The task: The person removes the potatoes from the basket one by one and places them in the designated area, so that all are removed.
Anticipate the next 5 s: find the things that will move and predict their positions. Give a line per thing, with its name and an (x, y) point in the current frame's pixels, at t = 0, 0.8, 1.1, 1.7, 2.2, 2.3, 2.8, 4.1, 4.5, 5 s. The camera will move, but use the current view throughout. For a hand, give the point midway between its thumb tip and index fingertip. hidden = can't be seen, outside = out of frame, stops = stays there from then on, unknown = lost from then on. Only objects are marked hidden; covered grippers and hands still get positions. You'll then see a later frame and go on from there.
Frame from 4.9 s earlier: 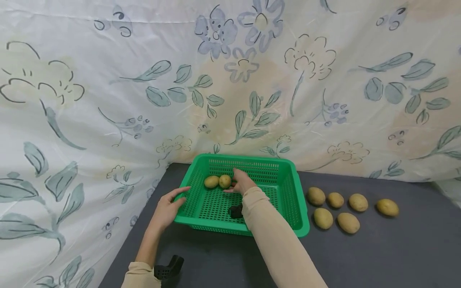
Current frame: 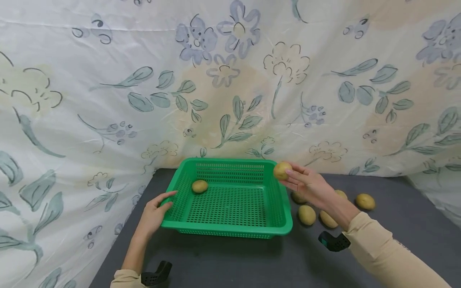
small yellow potato: (282, 170) (338, 191) (348, 203) (353, 223) (351, 221) (349, 219) stops
right hand: (287, 168) (344, 186) (354, 200) (355, 220) (355, 214) (356, 213) (372, 205) (370, 174) (348, 164) (317, 154)

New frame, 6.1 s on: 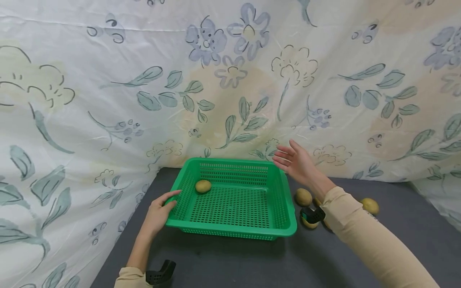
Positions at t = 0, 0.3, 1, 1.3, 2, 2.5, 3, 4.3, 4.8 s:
oval yellow potato: (203, 186) (203, 186) (203, 186) (203, 186) (203, 186) (203, 186) (201, 186) (204, 183) (216, 173)
right hand: (286, 143) (275, 142) (251, 151) (240, 158) (225, 172) (218, 178) (209, 178) (208, 180) (218, 171)

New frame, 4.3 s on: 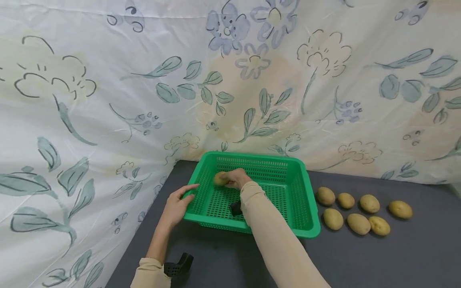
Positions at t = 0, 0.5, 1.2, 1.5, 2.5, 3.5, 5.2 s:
oval yellow potato: (221, 178) (234, 169) (249, 161) (255, 159) (295, 159) (356, 175) hidden
right hand: (225, 175) (235, 166) (251, 158) (257, 155) (297, 155) (355, 170) unknown

